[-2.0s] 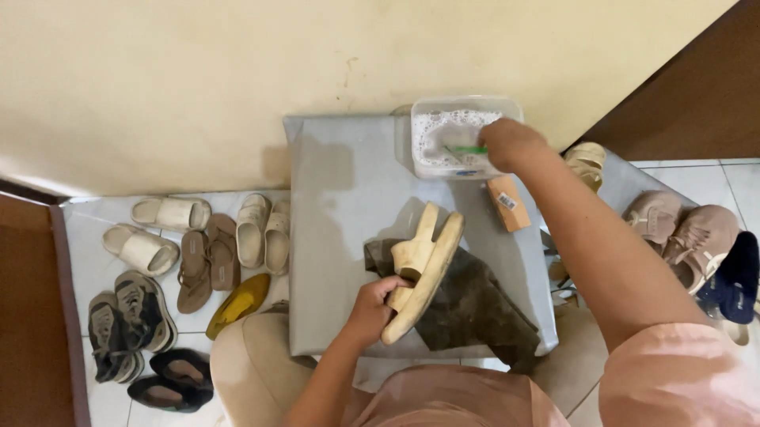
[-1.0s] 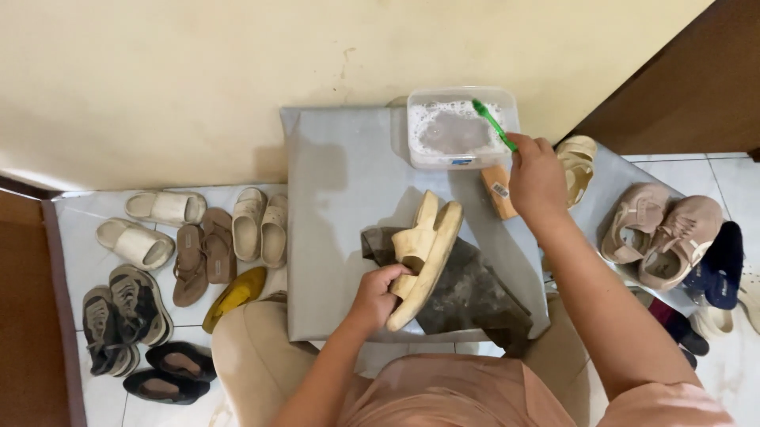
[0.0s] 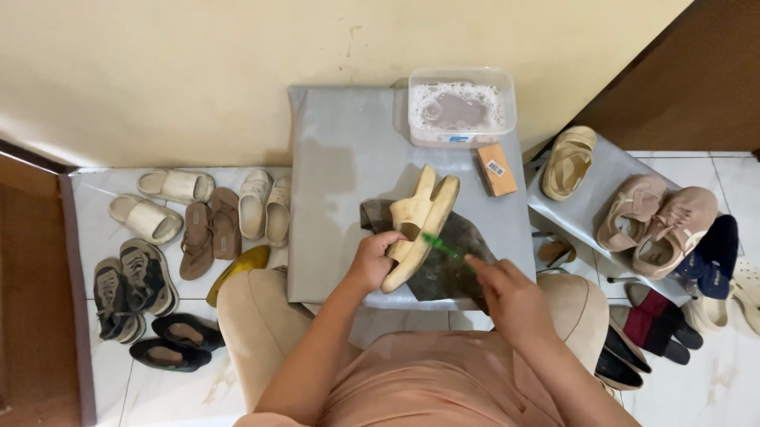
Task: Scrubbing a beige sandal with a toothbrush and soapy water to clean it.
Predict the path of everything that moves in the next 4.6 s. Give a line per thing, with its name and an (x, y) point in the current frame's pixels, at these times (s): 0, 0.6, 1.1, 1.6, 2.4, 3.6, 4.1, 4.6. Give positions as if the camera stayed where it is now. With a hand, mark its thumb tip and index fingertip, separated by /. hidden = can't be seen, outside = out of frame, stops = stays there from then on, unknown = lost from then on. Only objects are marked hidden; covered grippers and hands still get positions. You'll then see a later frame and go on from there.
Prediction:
green toothbrush: (451, 253) (439, 265) (416, 290) (442, 261) (443, 263) (443, 252) (429, 283) (443, 275)
left hand: (388, 260)/(409, 243) (390, 256)/(408, 243) (388, 259)/(408, 238) (389, 258)/(408, 239) (388, 255)/(406, 240) (389, 258)/(410, 242) (387, 266)/(413, 250) (389, 268)/(417, 257)
right hand: (485, 281)/(472, 259) (476, 294)/(457, 269) (462, 311)/(434, 291) (478, 292)/(459, 266) (473, 289)/(461, 267) (472, 280)/(458, 262) (480, 309)/(450, 284) (483, 300)/(461, 275)

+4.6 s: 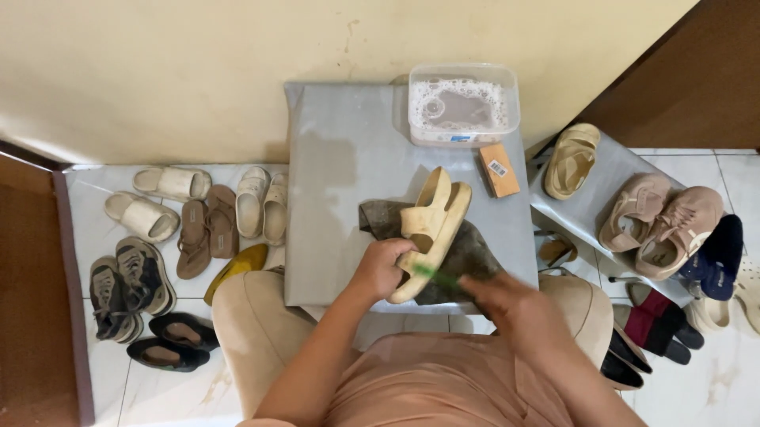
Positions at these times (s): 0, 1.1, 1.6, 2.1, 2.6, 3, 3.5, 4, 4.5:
green toothbrush: (444, 279) (444, 259) (442, 265) (443, 252) (421, 279) (427, 272) (449, 245) (418, 272) (446, 239)
left hand: (388, 270)/(417, 258) (397, 266)/(421, 255) (398, 262)/(420, 254) (398, 263)/(420, 254) (396, 264)/(419, 253) (396, 262)/(415, 252) (392, 260)/(412, 251) (382, 261)/(404, 245) (381, 263)/(405, 245)
right hand: (484, 304)/(463, 279) (486, 257)/(462, 252) (478, 257)/(454, 253) (485, 252)/(461, 243) (458, 268)/(438, 268) (464, 265)/(443, 262) (484, 250)/(466, 242) (449, 269)/(432, 265) (477, 249)/(461, 238)

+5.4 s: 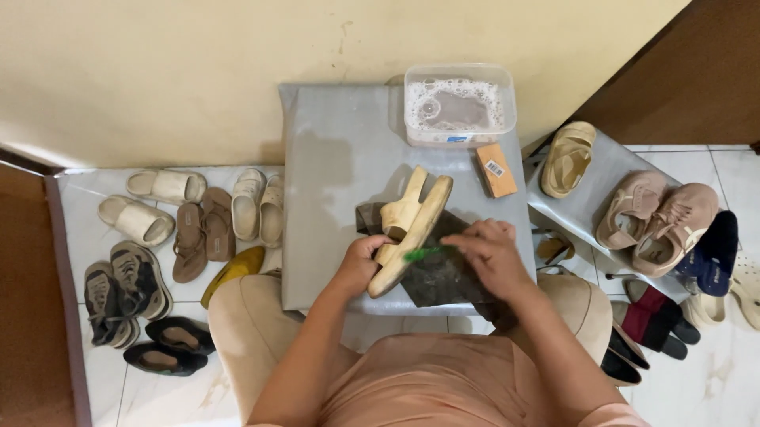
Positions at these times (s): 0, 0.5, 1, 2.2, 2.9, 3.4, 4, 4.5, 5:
beige strapped sandal: (411, 231) (411, 230) (414, 231) (416, 232) (410, 232) (410, 232) (410, 232) (414, 233) (414, 206)
green toothbrush: (431, 250) (413, 270) (427, 258) (442, 236) (436, 238) (434, 238) (437, 240) (440, 241) (452, 211)
right hand: (463, 247)/(446, 243) (445, 256)/(428, 255) (461, 245)/(443, 243) (470, 256)/(459, 246) (462, 255)/(451, 244) (458, 257)/(449, 245) (461, 259)/(454, 247) (469, 269)/(457, 244) (471, 259)/(463, 222)

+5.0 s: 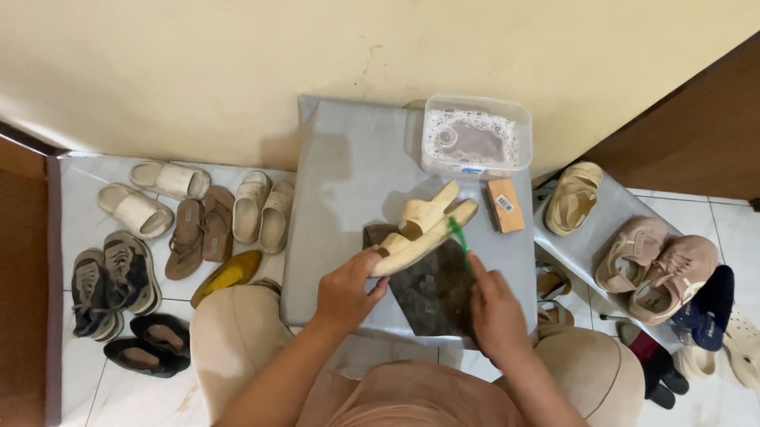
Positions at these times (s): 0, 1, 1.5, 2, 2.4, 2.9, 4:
green toothbrush: (462, 242) (411, 284) (443, 269) (470, 253) (452, 266) (406, 298) (413, 284)
right hand: (477, 292)/(472, 254) (446, 329)/(428, 298) (478, 319)/(458, 281) (487, 297)/(483, 270) (475, 312)/(467, 281) (445, 337)/(422, 308) (442, 322)/(426, 294)

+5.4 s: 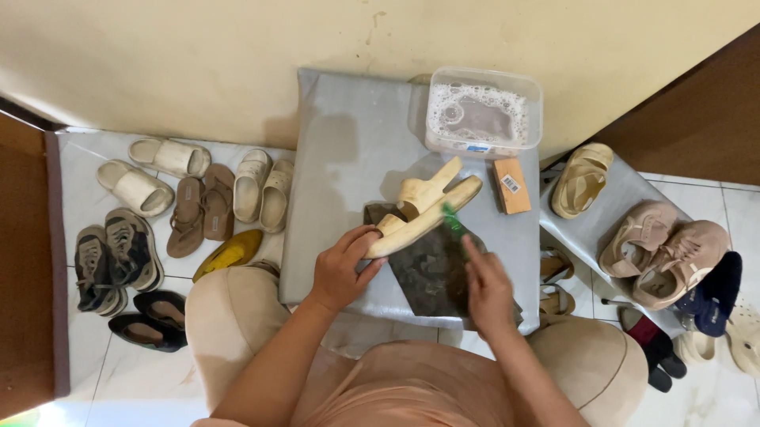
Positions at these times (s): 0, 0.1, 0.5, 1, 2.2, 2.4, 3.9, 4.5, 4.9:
green toothbrush: (457, 227) (460, 223) (459, 223) (420, 250) (422, 253) (453, 232) (449, 243) (453, 237) (432, 251)
right hand: (472, 269)/(466, 241) (474, 269)/(470, 239) (474, 269)/(469, 240) (442, 289)/(435, 266) (457, 290)/(439, 266) (480, 272)/(463, 247) (471, 287)/(460, 258) (473, 283)/(467, 250) (453, 296)/(446, 266)

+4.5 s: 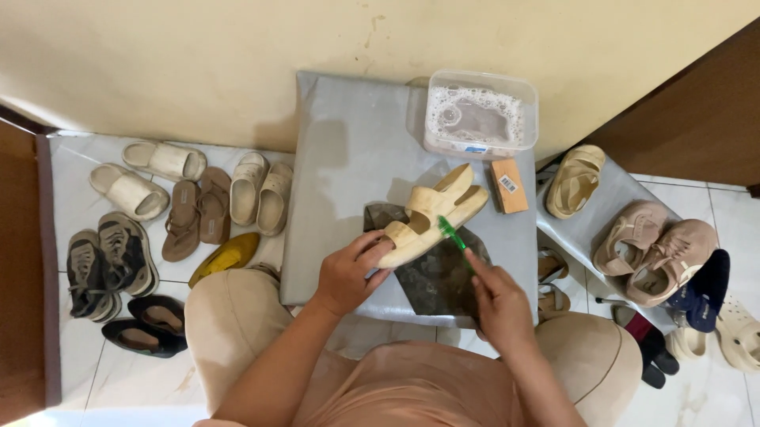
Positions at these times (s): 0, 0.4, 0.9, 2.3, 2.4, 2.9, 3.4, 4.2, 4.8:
beige strapped sandal: (433, 219) (433, 219) (432, 216) (431, 215) (430, 216) (431, 217) (428, 215) (418, 220) (422, 227)
green toothbrush: (456, 238) (435, 252) (416, 261) (430, 254) (407, 266) (440, 250) (467, 227) (466, 235) (425, 256)
left hand: (389, 260)/(389, 245) (388, 261)/(390, 245) (387, 259)/(390, 242) (388, 258)/(388, 240) (387, 258)/(387, 240) (388, 259)/(387, 241) (388, 259)/(387, 237) (368, 257)/(365, 238) (399, 259)/(394, 239)
right hand: (476, 283)/(470, 251) (456, 296)/(449, 267) (445, 305)/(434, 276) (459, 295)/(446, 271) (442, 309)/(426, 281) (465, 288)/(455, 263) (482, 270)/(476, 243) (484, 275)/(480, 251) (457, 295)/(442, 270)

